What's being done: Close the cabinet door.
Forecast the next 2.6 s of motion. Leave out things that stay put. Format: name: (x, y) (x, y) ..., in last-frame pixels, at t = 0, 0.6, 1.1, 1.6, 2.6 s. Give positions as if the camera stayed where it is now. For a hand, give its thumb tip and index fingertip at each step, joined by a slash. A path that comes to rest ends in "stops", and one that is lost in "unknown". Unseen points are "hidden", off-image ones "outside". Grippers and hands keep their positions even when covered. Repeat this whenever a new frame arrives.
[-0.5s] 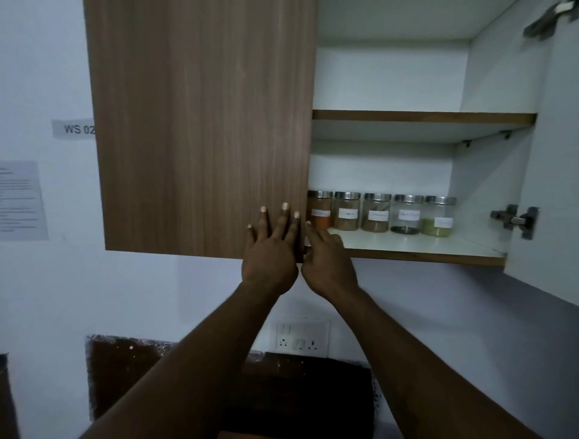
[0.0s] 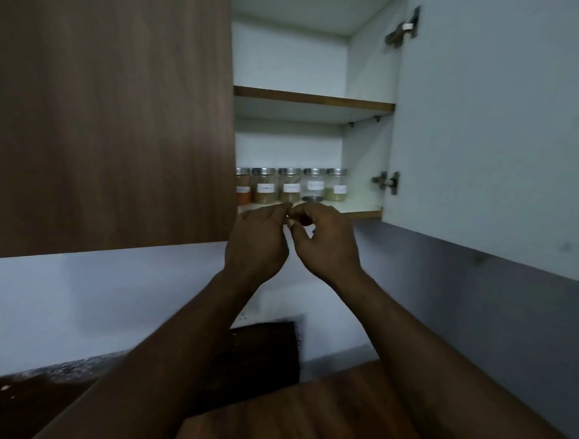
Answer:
wood-grain cabinet door with white inner face: (493, 127) (493, 127) outside (393, 95) (338, 124)
left hand: (282, 226)/(291, 205) outside outside (358, 216)/(373, 199) (247, 240)/(246, 198)
right hand: (293, 223)/(288, 215) outside outside (357, 254)/(366, 229) (244, 247)/(256, 212)

